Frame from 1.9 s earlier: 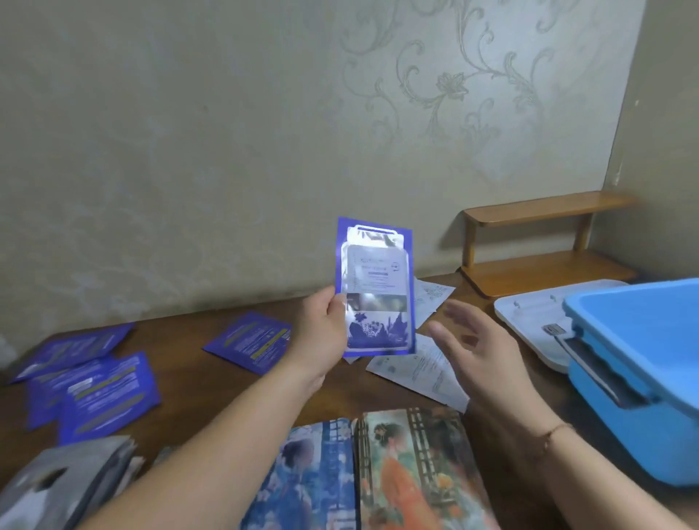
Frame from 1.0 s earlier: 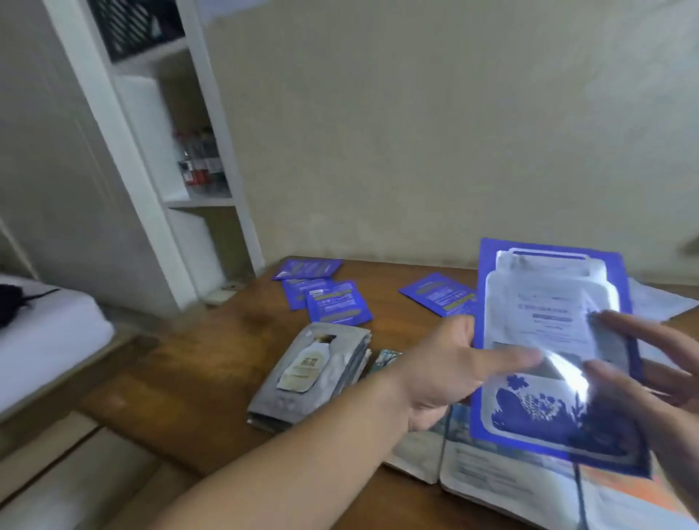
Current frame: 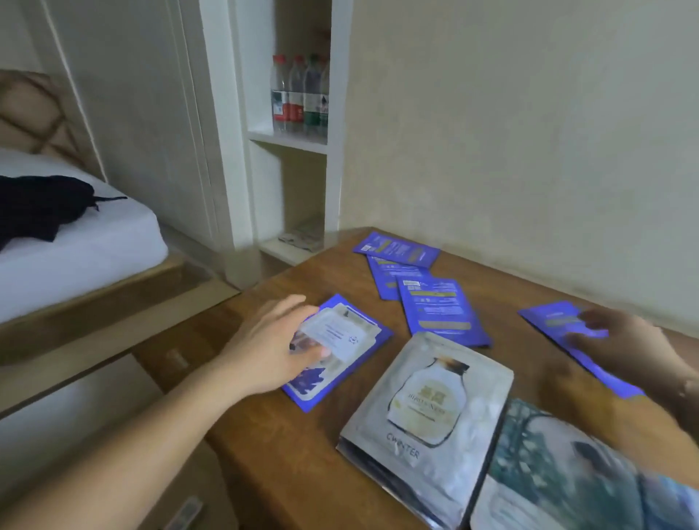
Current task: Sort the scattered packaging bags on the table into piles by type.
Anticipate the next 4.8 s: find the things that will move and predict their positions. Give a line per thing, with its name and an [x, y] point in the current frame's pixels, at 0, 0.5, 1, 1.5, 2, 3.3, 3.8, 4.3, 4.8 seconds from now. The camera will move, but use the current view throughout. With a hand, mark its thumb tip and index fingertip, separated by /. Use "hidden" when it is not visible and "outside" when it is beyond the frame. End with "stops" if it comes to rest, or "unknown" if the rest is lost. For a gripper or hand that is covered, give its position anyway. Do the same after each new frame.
purple face mask packet: [333, 348] [347, 354] [299, 389] [299, 389] [299, 389] hidden hidden hidden hidden
purple face mask packet: [570, 333] [569, 332] [498, 273] [390, 310] [325, 346] [333, 373] stops
purple face mask packet: [440, 310] [440, 310] [440, 310] [440, 310] [440, 310] [452, 308] [497, 297] [510, 351] [388, 353]
left hand: [332, 348]/[318, 303] [353, 357]/[335, 322] [464, 296]/[471, 292] [331, 311]/[320, 279] [284, 341]/[279, 323] [424, 330]/[426, 309] [443, 281]/[446, 275] [415, 263]/[501, 312] [321, 322]/[354, 322]
right hand: [546, 331]/[572, 325] [585, 356]/[592, 359] [540, 262]/[502, 275] [440, 272]/[453, 223] [362, 330]/[371, 313] [470, 295]/[480, 308] [511, 296]/[497, 293] [578, 348]/[538, 343] [441, 301]/[435, 289]

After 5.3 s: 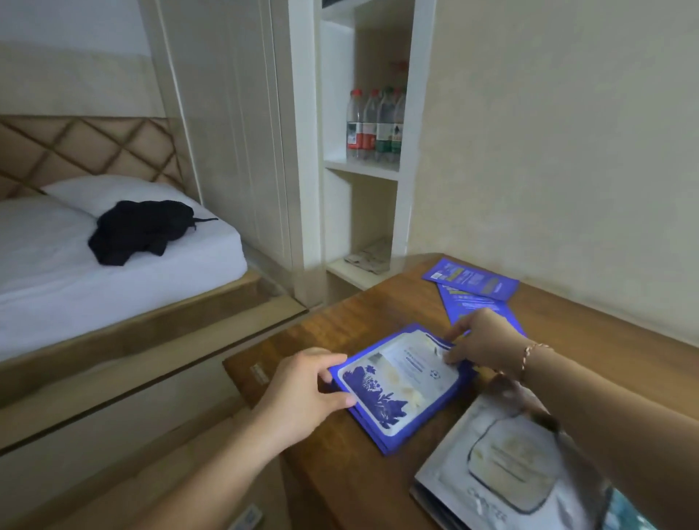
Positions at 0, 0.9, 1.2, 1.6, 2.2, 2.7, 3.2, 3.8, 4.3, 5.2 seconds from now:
purple face mask packet: [402, 381] [419, 382] [419, 382] [419, 382] [419, 382] [419, 382] [419, 382] [419, 382] hidden hidden
purple face mask packet: [472, 305] [489, 311] [536, 325] [656, 319] outside [617, 388] [570, 358] [401, 366] [405, 371] [404, 379]
left hand: [355, 397]/[344, 352] [478, 335]/[479, 329] [525, 364]/[512, 316] [586, 329]/[594, 322] outside [569, 370]/[586, 360] [516, 414]/[504, 400] [354, 387]/[335, 333] [423, 449]/[386, 339] [409, 463]/[374, 356]
right hand: [444, 359]/[443, 343] [509, 308]/[519, 321] [548, 329]/[576, 340] [687, 306]/[665, 333] outside outside [628, 363]/[606, 349] [462, 354]/[462, 352] [436, 349]/[439, 351] [436, 355]/[452, 351]

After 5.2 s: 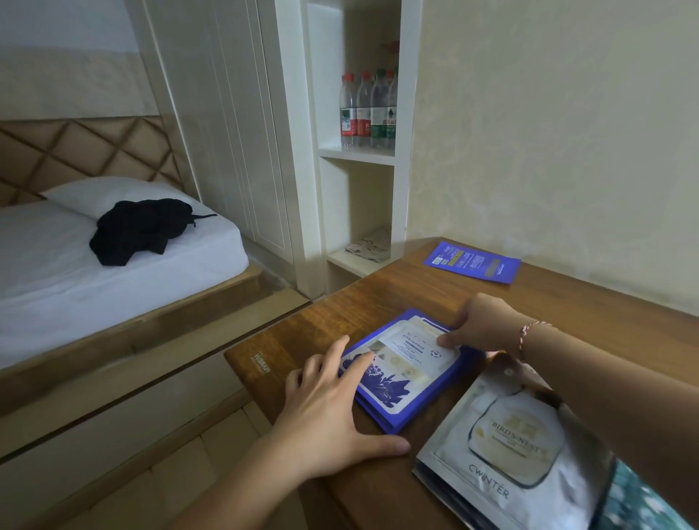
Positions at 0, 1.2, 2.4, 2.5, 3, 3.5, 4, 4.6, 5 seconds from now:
purple face mask packet: [404, 363] [424, 366] [424, 366] [424, 366] [424, 366] [424, 366] hidden hidden hidden
purple face mask packet: [473, 261] [477, 261] [661, 294] [688, 302] outside [505, 309] [400, 356] [401, 363] [424, 351]
left hand: [410, 444]/[373, 341] [469, 293]/[455, 271] [624, 291]/[599, 295] [664, 293]/[642, 290] outside [464, 319]/[435, 292] [365, 377]/[340, 334] [383, 416]/[371, 341] [405, 359]/[375, 310]
right hand: [436, 338]/[452, 334] [486, 287]/[490, 273] outside outside outside [607, 300]/[608, 287] [451, 339]/[457, 331] [444, 344]/[459, 343] [528, 308]/[533, 319]

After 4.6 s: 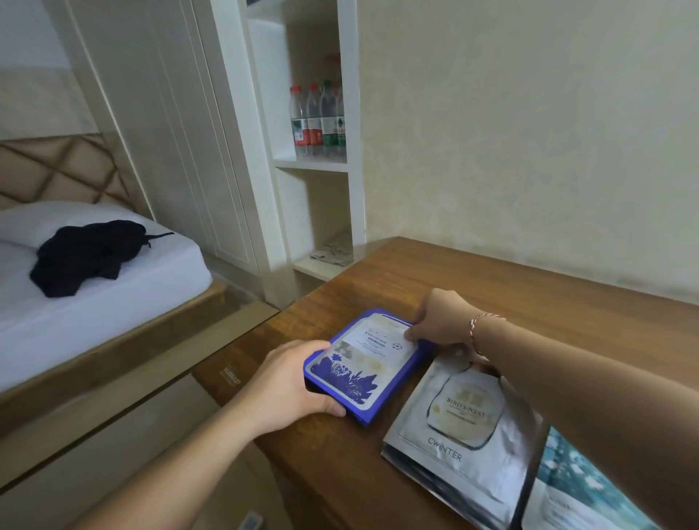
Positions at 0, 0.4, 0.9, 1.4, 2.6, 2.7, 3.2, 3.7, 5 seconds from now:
purple face mask packet: [367, 358] [434, 360] stops
left hand: [351, 408]/[335, 341] [363, 351]/[336, 310] outside outside outside outside outside/[674, 346] outside/[696, 365] outside
right hand: [404, 335]/[418, 332] [470, 293]/[477, 303] outside outside outside outside outside outside outside

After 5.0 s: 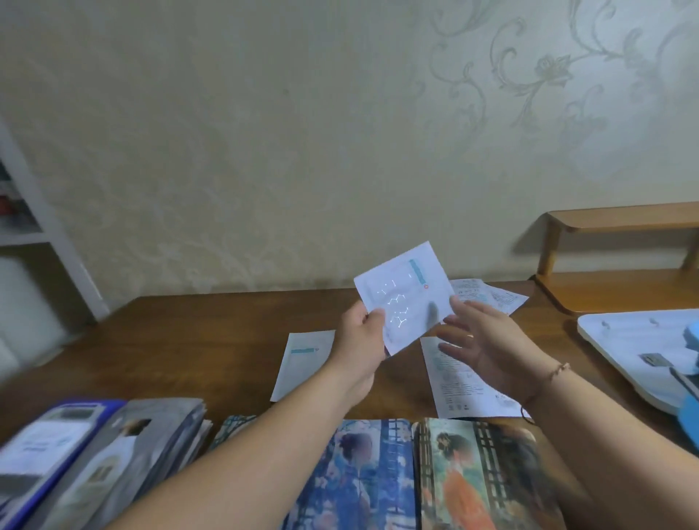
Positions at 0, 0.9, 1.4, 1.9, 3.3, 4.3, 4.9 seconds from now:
white sachet: [405, 297] [280, 362] [269, 373] [256, 371] [256, 371] hidden hidden
white sachet: [464, 385] [464, 385] [464, 385] [464, 385] [324, 321] [304, 362] [298, 356]
white sachet: [472, 293] [472, 293] [472, 293] [472, 293] [472, 293] [472, 293] [417, 333]
left hand: [386, 308]/[400, 299] [302, 400]/[289, 357] [298, 403]/[286, 364] [395, 326]/[388, 329] [303, 314]/[315, 305] [285, 361]/[286, 350] [393, 354]/[390, 330]
right hand: [446, 300]/[444, 306] [328, 337]/[337, 313] [306, 349]/[313, 329] [473, 301]/[476, 306] [364, 324]/[379, 297] [362, 336]/[364, 333] [415, 351]/[411, 342]

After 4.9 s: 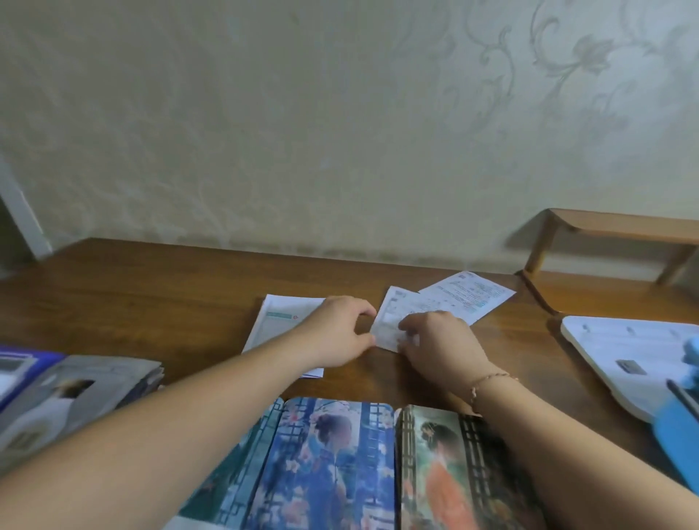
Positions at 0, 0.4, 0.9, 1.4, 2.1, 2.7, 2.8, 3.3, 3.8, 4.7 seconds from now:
white sachet: [402, 315] [413, 330] [417, 297] [362, 289] [286, 330] [282, 333] [287, 336] stops
white sachet: [467, 296] [467, 296] [467, 296] [467, 296] [467, 296] [467, 296] [467, 296] [470, 337] [467, 342] [356, 302]
left hand: [380, 334]/[378, 309] [404, 362]/[398, 334] [372, 274]/[395, 308] [331, 281]/[349, 273] [253, 330]/[253, 313] [264, 306]/[261, 308] [287, 298]/[283, 287] [438, 353]/[428, 327] [438, 359]/[431, 331] [329, 285]/[333, 287]
right hand: [402, 334]/[397, 324] [451, 316]/[453, 315] [436, 297]/[432, 289] [410, 288]/[413, 266] [325, 322]/[338, 301] [374, 299]/[386, 289] [420, 300]/[434, 289] [475, 336]/[482, 324] [477, 333]/[489, 340] [396, 300]/[404, 271]

